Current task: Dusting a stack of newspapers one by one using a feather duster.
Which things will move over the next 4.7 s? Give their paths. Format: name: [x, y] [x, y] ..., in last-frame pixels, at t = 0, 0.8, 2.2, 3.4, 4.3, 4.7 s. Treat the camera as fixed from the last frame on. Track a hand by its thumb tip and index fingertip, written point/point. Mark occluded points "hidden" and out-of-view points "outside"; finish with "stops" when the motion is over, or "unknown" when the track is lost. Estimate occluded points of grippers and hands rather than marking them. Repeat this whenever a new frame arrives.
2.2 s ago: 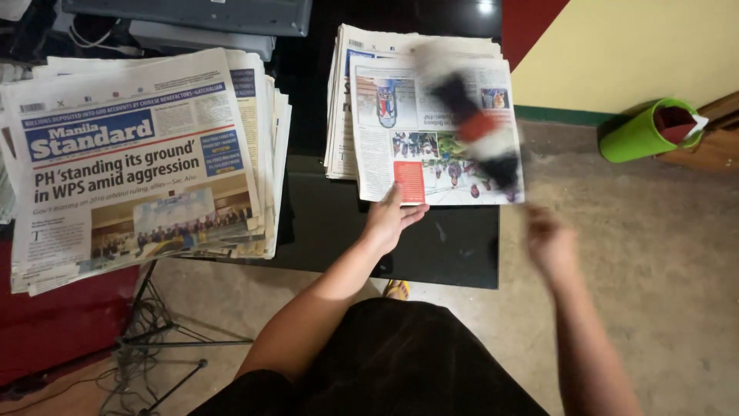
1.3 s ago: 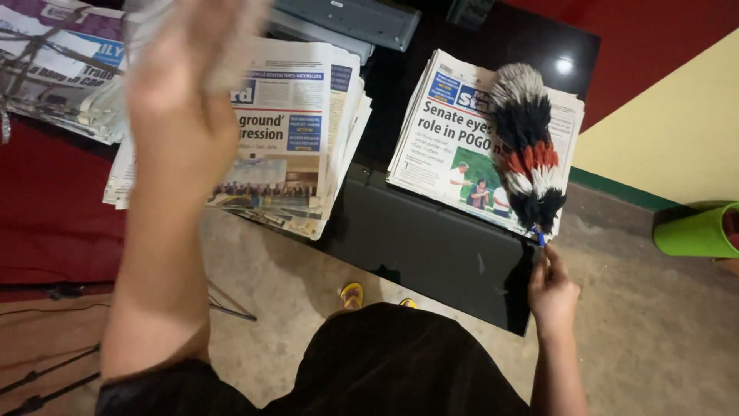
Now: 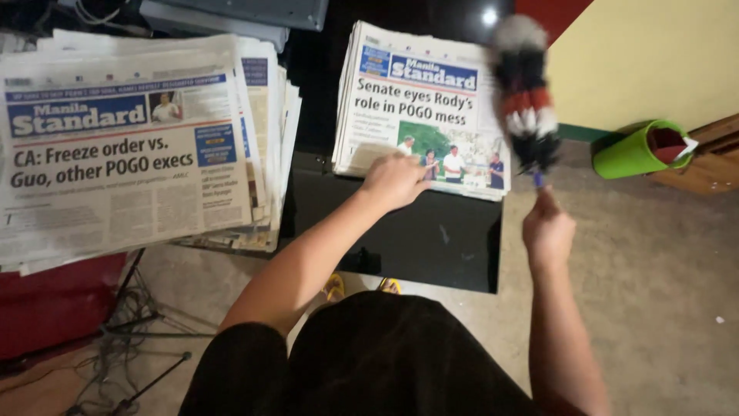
striped feather duster: [527, 104] [518, 127] [636, 70] [433, 148] [486, 116] [476, 119]
newspaper headlined 'Senate eyes Rody's role': [425, 110] [425, 110] [443, 45] [418, 144] [396, 146] [65, 55]
left hand: [428, 186]/[416, 180] [432, 178]/[429, 163] [391, 123]/[401, 122] [394, 196]/[403, 193] [352, 171]/[367, 165] [162, 128]/[102, 80]
right hand: [533, 196]/[530, 192] [547, 221]/[547, 215] [562, 216]/[564, 204] [480, 241]/[477, 226] [506, 216]/[507, 202] [501, 216]/[504, 201]

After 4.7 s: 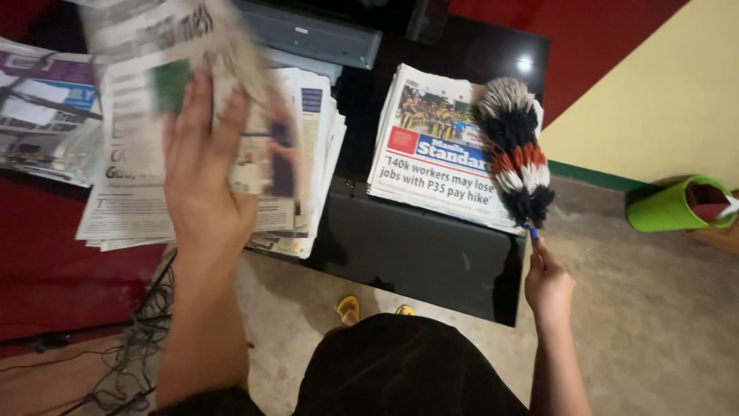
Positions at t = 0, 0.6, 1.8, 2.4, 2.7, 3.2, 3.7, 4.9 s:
striped feather duster: [518, 158] [522, 157] [542, 147] [597, 139] [611, 144] [432, 183] [451, 180] [496, 149]
newspaper headlined 'Senate eyes Rody's role': [191, 75] [213, 155] [213, 155] [213, 155] [213, 155] [213, 155] [213, 155] hidden
newspaper headlined '140k workers may lose jobs': [454, 148] [454, 148] [454, 148] [471, 149] [485, 100] [463, 179] [461, 187] [227, 157]
left hand: [252, 140]/[223, 98] [328, 221]/[312, 173] [448, 211]/[451, 211] [451, 205]/[458, 195] [467, 162]/[461, 165] [419, 218]/[426, 218] [412, 207]/[416, 215] [421, 214]/[420, 207]
right hand: [536, 256]/[540, 242] [538, 256]/[542, 244] [539, 247]/[549, 229] [573, 261]/[584, 242] [581, 270]/[591, 254] [503, 279]/[500, 275] [508, 265]/[502, 259] [523, 253]/[526, 242]

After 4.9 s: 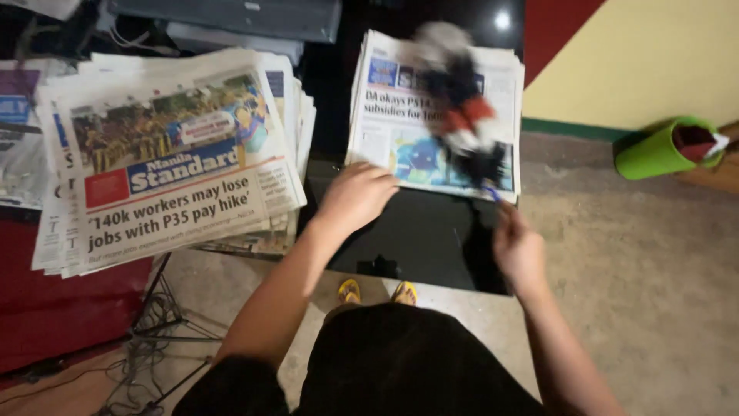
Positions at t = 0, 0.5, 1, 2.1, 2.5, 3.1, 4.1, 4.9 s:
striped feather duster: [466, 116] [557, 118] [431, 152] [605, 85] [504, 103] [367, 141] [502, 120] [382, 137]
newspaper headlined 'DA okays fuel subsidies': [436, 116] [436, 116] [436, 116] [435, 75] [429, 135] [422, 126] [230, 52] [178, 152]
left hand: [394, 193]/[392, 186] [448, 207]/[450, 170] [445, 198]/[443, 178] [392, 142]/[389, 135] [403, 185]/[413, 187] [403, 187]/[414, 190] [218, 76]/[213, 28] [408, 199]/[398, 181]
right hand: [503, 221]/[506, 208] [556, 222]/[555, 216] [507, 228]/[501, 217] [558, 227]/[565, 217] [521, 199]/[523, 188] [447, 221]/[445, 210] [527, 218]/[532, 214] [458, 216]/[455, 208]

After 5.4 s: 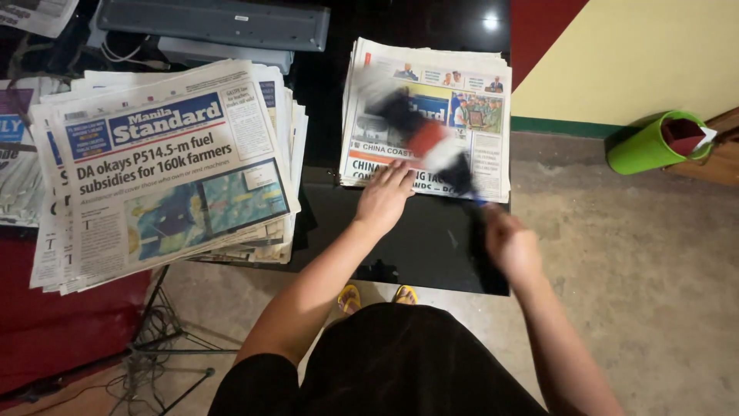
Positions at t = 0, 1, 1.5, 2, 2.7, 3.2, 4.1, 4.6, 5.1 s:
striped feather duster: [426, 139] [545, 88] [384, 147] [458, 113] [479, 114] [438, 147] [487, 135] [392, 125] [412, 135]
newspaper headlined 'China bullying tactics': [427, 121] [421, 120] [428, 130] [422, 136] [420, 137] [424, 141] [108, 111] [140, 189] [140, 189]
left hand: [410, 193]/[408, 179] [427, 158]/[421, 148] [409, 190]/[412, 184] [406, 189]/[412, 190] [390, 188]/[400, 194] [399, 187]/[413, 194] [183, 196]/[201, 165] [394, 190]/[390, 188] [420, 190]/[423, 185]
right hand: [494, 218]/[491, 208] [540, 223]/[545, 207] [463, 243]/[459, 227] [488, 214]/[486, 201] [501, 214]/[500, 213] [501, 232]/[500, 231] [527, 232]/[530, 218] [466, 224]/[461, 196] [488, 221]/[486, 199]

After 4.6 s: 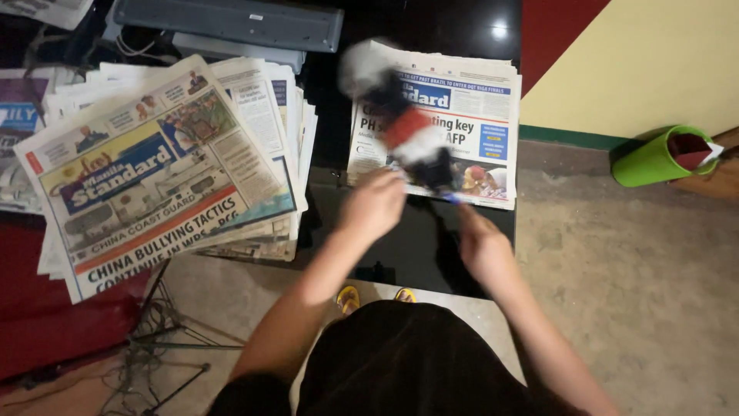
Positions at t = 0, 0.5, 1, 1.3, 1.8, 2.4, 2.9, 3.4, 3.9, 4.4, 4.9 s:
striped feather duster: [405, 127] [423, 138] [584, 96] [632, 84] [421, 157] [517, 131] [493, 120] [485, 119] [552, 116] [596, 120] [673, 107]
newspaper headlined 'China infiltrating key PH sectors': [435, 127] [435, 127] [438, 127] [457, 77] [459, 147] [440, 150] [188, 139] [177, 156] stops
newspaper headlined 'AFP demands P60-m': hidden hidden hidden [398, 127] [398, 127] [398, 127] [398, 127] [398, 127] [398, 127] [398, 127] [435, 107]
left hand: [403, 191]/[399, 190] [429, 193]/[431, 189] [429, 193]/[439, 182] [429, 133]/[425, 136] [423, 191]/[432, 192] [401, 169]/[406, 175] [223, 125]/[207, 84] [320, 207]/[313, 187] [422, 206]/[418, 186] [448, 200]/[448, 190] [394, 129]/[394, 123]
right hand: [474, 229]/[470, 200] [496, 227]/[494, 205] [579, 215]/[583, 202] [600, 220]/[603, 207] [500, 261]/[493, 239] [533, 233]/[533, 225] [521, 224]/[523, 213] [511, 224]/[515, 211] [548, 225]/[548, 213] [580, 224]/[581, 216] [604, 236]/[611, 222]

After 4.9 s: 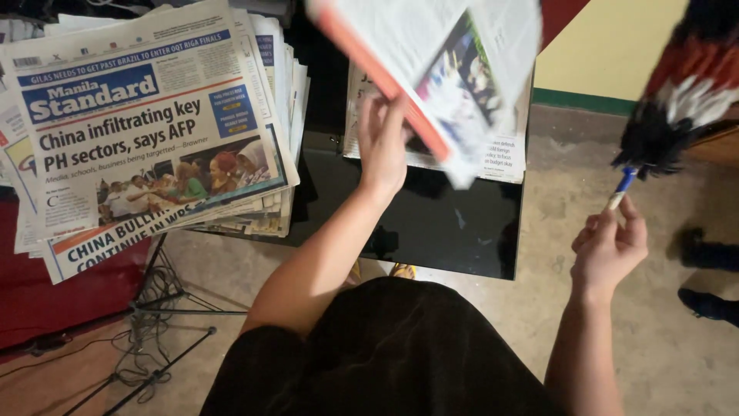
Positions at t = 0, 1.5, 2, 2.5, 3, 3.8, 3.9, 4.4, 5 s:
striped feather duster: [696, 67] [489, 81] [404, 89] [414, 101] [644, 67] [548, 77] [460, 103] [506, 80] [435, 86]
newspaper headlined 'AFP demands P60-m': [433, 64] [60, 113] [144, 136] [144, 136] [144, 136] [144, 136] [144, 136] hidden hidden
newspaper headlined 'US to pull out missile system': [479, 144] [479, 144] [479, 144] [479, 144] [442, 94] [448, 111] [449, 114] [194, 142] [135, 141]
left hand: [390, 95]/[390, 89] [145, 132]/[105, 82] [396, 176]/[385, 146] [436, 172]/[430, 166] [442, 131]/[444, 126] [409, 152]/[417, 157] [407, 151]/[413, 149] [260, 152]/[130, 83] [356, 179]/[352, 166]
right hand: [610, 209]/[618, 194] [512, 190]/[519, 178] [464, 195]/[462, 180] [496, 199]/[494, 185] [605, 195]/[608, 184] [554, 192]/[554, 179] [526, 208]/[522, 187] [527, 191]/[530, 179] [490, 199]/[488, 180]

